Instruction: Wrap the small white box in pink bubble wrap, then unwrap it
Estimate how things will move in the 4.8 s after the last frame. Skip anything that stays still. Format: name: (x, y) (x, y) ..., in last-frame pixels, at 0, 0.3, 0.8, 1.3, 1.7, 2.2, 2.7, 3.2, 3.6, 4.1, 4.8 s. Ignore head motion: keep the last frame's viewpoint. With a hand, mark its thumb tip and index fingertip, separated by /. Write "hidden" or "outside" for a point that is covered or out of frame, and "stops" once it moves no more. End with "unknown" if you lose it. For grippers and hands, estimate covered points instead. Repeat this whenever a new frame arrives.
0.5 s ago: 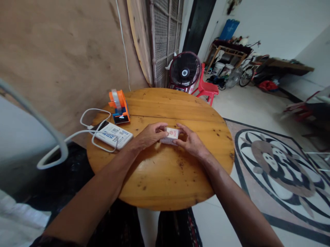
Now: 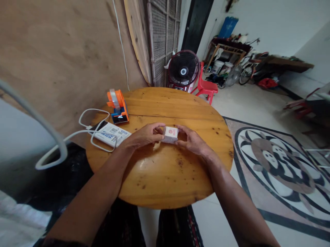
left hand: (164, 138)/(166, 127) (164, 139)/(166, 127) (164, 141)/(167, 128) (159, 136)/(160, 132) (162, 140)/(161, 140) (161, 136)/(161, 132) (165, 136)/(170, 129) (165, 136)/(171, 129) (165, 140)/(167, 123) stops

